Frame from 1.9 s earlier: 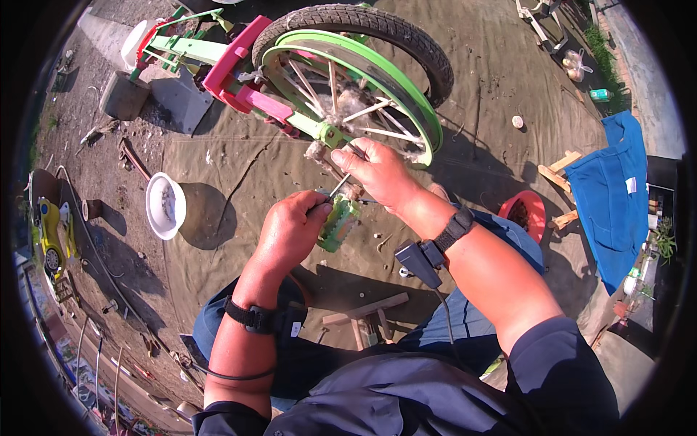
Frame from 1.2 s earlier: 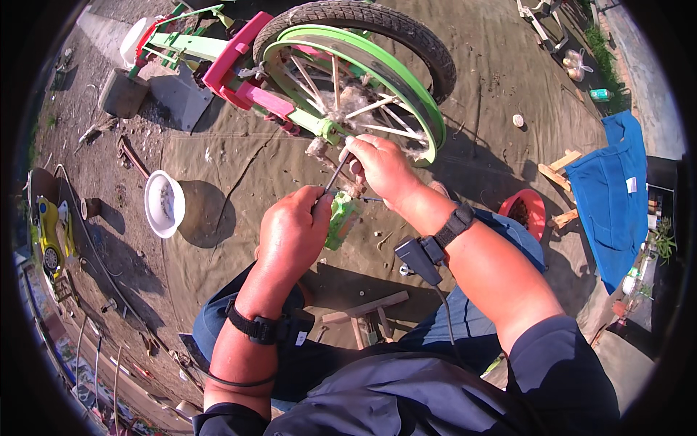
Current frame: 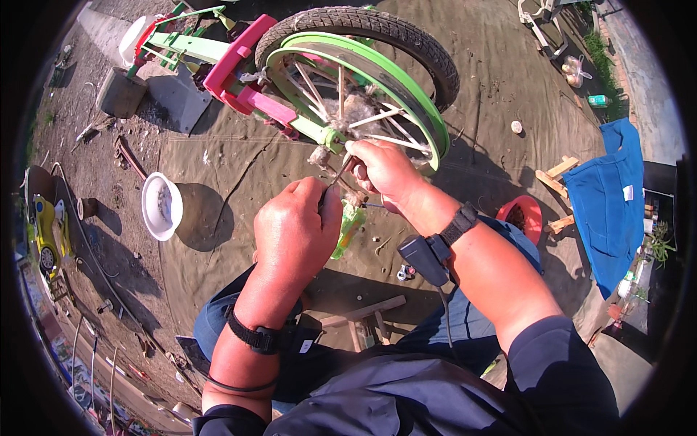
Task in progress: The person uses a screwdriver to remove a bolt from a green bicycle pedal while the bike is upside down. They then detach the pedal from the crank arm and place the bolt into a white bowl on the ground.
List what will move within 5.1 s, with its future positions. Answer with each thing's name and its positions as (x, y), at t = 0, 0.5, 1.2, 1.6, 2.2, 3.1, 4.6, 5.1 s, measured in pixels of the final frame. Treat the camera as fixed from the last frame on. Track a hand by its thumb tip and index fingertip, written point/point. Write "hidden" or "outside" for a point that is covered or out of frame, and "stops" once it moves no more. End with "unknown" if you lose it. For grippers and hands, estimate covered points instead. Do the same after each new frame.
left hand: (335, 193)/(321, 200) (324, 189)/(312, 202) (322, 202)/(316, 215) (329, 200)/(330, 199) (328, 205)/(323, 200) (321, 210)/(316, 203) (328, 200)/(325, 197) (325, 204)/(322, 200)

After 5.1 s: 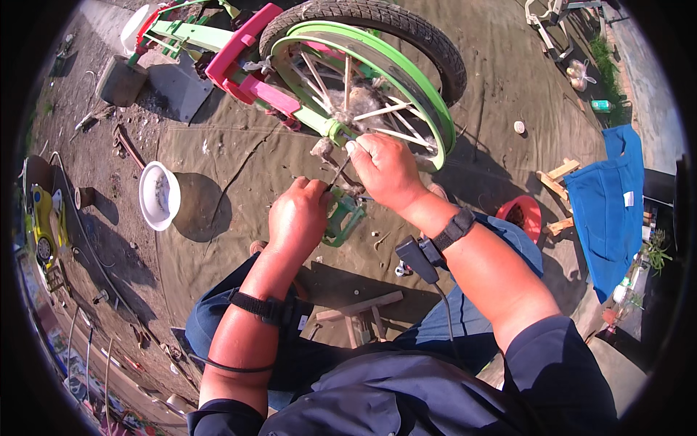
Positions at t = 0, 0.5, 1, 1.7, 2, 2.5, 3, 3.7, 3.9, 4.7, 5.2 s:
left hand: (325, 197)/(322, 192) (329, 199)/(324, 196) (320, 207)/(317, 201) (320, 198)/(315, 197) (317, 196)/(312, 198) (326, 194)/(322, 194) (320, 207)/(316, 204) (316, 199)/(310, 201) (318, 206)/(312, 207) (316, 210)/(313, 206) (324, 199)/(320, 198)

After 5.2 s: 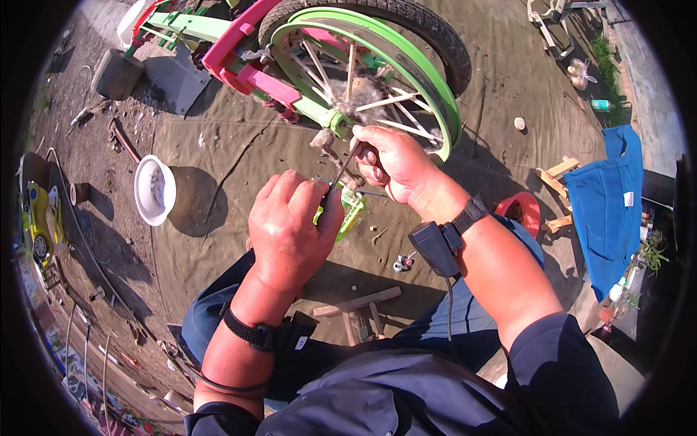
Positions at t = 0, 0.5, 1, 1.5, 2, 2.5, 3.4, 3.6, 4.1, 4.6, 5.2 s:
metal hex key: (342, 170) (340, 168) (343, 171) (340, 168) (338, 169) (344, 167) (341, 180) (332, 188) (403, 202) (375, 146) (377, 145)
left hand: (325, 193)/(321, 193) (324, 196)/(316, 195) (324, 208)/(319, 203) (319, 201)/(314, 199) (319, 202)/(313, 201) (334, 191)/(328, 184) (316, 191)/(314, 181) (306, 193)/(305, 182) (295, 192)/(284, 164) unknown
right hand: (360, 130)/(358, 148) (353, 137)/(362, 147) (360, 131)/(358, 150) (359, 132)/(355, 149) (353, 134)/(360, 152) (356, 137)/(368, 145) (398, 140)/(371, 177) (383, 164)/(364, 188) (385, 173)/(373, 181) (398, 166)/(388, 171) (403, 163)/(390, 166)

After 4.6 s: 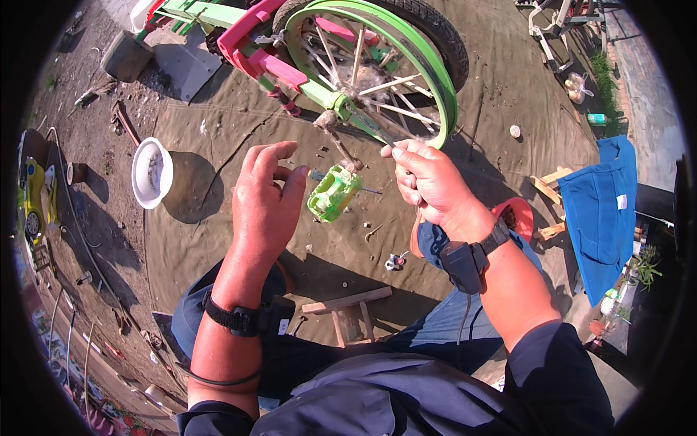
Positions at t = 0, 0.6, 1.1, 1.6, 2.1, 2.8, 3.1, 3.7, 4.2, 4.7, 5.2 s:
metal hex key: (376, 131) (377, 130) (378, 127) (374, 135) (374, 136) (381, 134) (374, 134) (376, 151) (371, 174) (375, 187) (366, 206)
right hand: (397, 150)/(387, 156) (402, 149)/(389, 152) (402, 148)/(390, 151) (393, 153)/(382, 159) (388, 156)/(379, 159) (406, 144)/(388, 151) (397, 152)/(386, 153) (394, 174)/(392, 171) (386, 180)/(388, 175) (377, 169)/(377, 167) (375, 182)/(372, 184)

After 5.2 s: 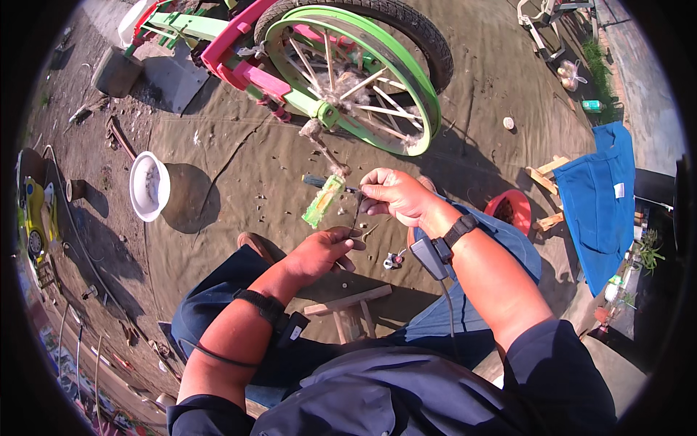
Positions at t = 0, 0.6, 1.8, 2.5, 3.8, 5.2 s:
metal hex key: (357, 209) (358, 187) (332, 138) stops
left hand: (351, 243)/(360, 237) (339, 234)/(335, 232) (332, 238)/(327, 229) (331, 238)/(327, 229) (329, 237)/(326, 227) (327, 249)/(321, 231)
right hand: (365, 185)/(362, 186) (371, 182)/(361, 187) (337, 137)/(329, 143) (340, 135)/(333, 141) (340, 138)/(336, 137) (347, 133)/(338, 146)

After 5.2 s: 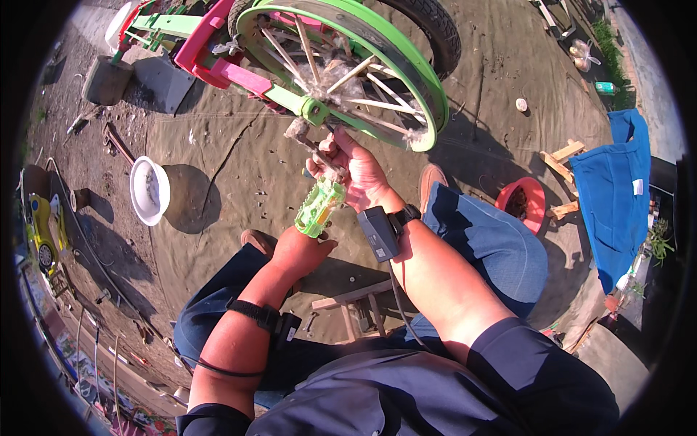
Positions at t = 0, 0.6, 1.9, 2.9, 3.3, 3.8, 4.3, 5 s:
metal hex key: (329, 132) (326, 132) (328, 150) (352, 137) (348, 137) (348, 148) (344, 139) (345, 136)
green bicycle pedal: (320, 207) (321, 209) (318, 206) (312, 197) stops
right hand: (343, 126)/(334, 141) (336, 131)/(328, 145) (342, 163)/(341, 172) (378, 142)/(366, 151) (373, 145)/(360, 150) (362, 162)/(359, 152) (374, 144)/(359, 152) (366, 150)/(358, 150)

